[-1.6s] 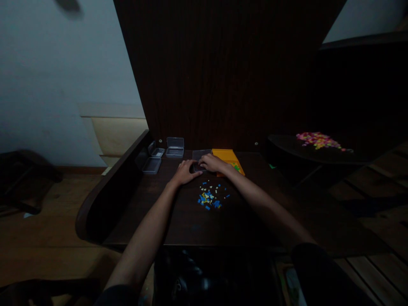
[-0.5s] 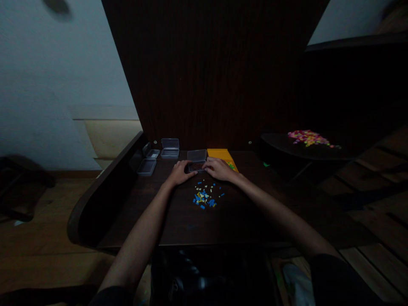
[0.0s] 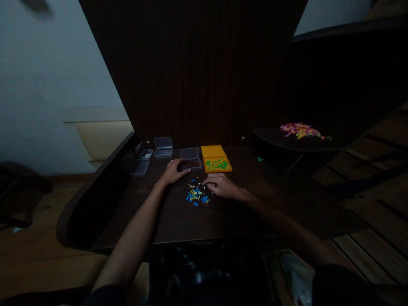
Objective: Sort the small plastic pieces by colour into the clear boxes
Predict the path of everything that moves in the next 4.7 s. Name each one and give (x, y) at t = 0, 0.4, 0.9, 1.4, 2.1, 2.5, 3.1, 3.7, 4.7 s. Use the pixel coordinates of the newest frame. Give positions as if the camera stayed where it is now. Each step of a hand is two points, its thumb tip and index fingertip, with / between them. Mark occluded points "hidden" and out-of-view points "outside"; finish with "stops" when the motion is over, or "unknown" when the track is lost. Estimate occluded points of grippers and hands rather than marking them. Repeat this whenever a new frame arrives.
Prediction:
right hand: (208, 183)/(202, 186) (211, 184)/(205, 186) (207, 188)/(202, 188) (206, 192)/(202, 192) (207, 191)/(205, 191) (201, 208)/(200, 200) (203, 204)/(201, 203) (206, 203)/(201, 204) (207, 198)/(206, 196)

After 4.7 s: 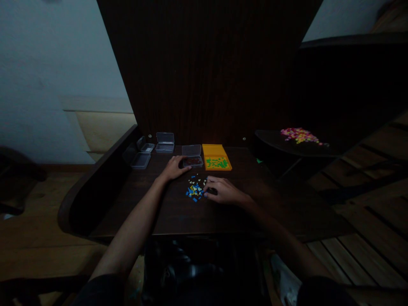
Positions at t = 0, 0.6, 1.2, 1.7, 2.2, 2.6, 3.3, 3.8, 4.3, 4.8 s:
right hand: (206, 195)/(205, 193) (206, 197)/(205, 196) (204, 203)/(203, 204) (194, 169)/(192, 168) (191, 159)/(188, 159) (191, 161)/(189, 161) (196, 166)/(197, 167) (202, 186)/(211, 191) (198, 193)/(195, 191) (203, 175)/(199, 175)

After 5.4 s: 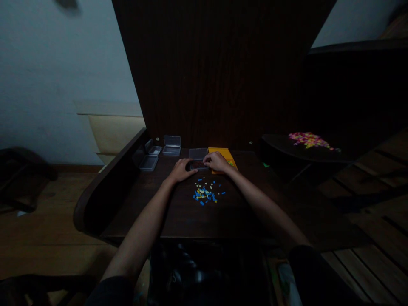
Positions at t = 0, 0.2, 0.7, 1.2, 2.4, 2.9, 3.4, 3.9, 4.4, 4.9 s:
right hand: (206, 164)/(203, 163) (208, 163)/(205, 164) (206, 189)/(205, 188) (208, 184)/(205, 185) (209, 200)/(206, 199) (206, 206)/(201, 203) (206, 204)/(201, 202) (204, 202)/(201, 203) (206, 200)/(203, 200) (208, 197)/(203, 195)

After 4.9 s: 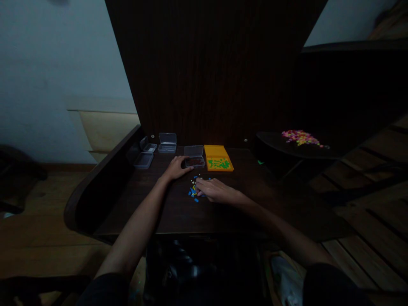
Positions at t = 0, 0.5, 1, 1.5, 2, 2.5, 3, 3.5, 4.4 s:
right hand: (203, 193)/(198, 192) (197, 160)/(196, 161) (192, 157)/(190, 156) (192, 159)/(190, 158) (194, 159)/(191, 158) (194, 161)/(190, 161) (195, 161)/(191, 160) (205, 159)/(200, 159) (223, 177)/(217, 178)

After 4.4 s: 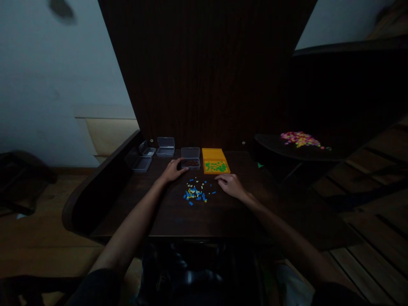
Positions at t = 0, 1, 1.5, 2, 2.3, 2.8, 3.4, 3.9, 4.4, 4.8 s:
clear hinged plastic box: (166, 147) (166, 147) (167, 154) (176, 161) (178, 162) (183, 163) stops
left hand: (187, 168)/(184, 160) (172, 159)/(172, 154) (174, 164)/(177, 163) (183, 174)/(188, 172) (184, 174)/(190, 174) (187, 175)/(191, 172) (182, 177)/(180, 161) (181, 177)/(177, 165) stops
right hand: (220, 180)/(214, 181) (220, 180)/(214, 180) (219, 180)/(213, 180) (218, 180)/(212, 180) (208, 183)/(204, 178) (199, 189)/(191, 177) (202, 188)/(194, 182) (201, 186)/(195, 185) (201, 182)/(196, 184) (200, 181)/(196, 183)

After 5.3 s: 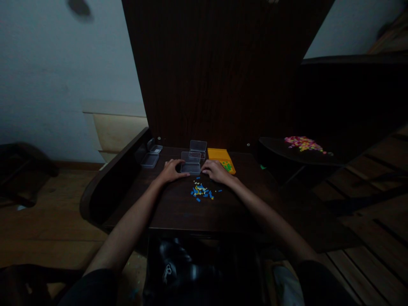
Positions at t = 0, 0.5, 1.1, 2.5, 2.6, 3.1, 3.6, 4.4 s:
right hand: (203, 171)/(200, 173) (195, 165)/(192, 166) (194, 168)/(190, 168) (197, 184)/(191, 182) (197, 183)/(191, 182) (197, 183)/(194, 185) (195, 169)/(191, 171) (196, 165)/(191, 165)

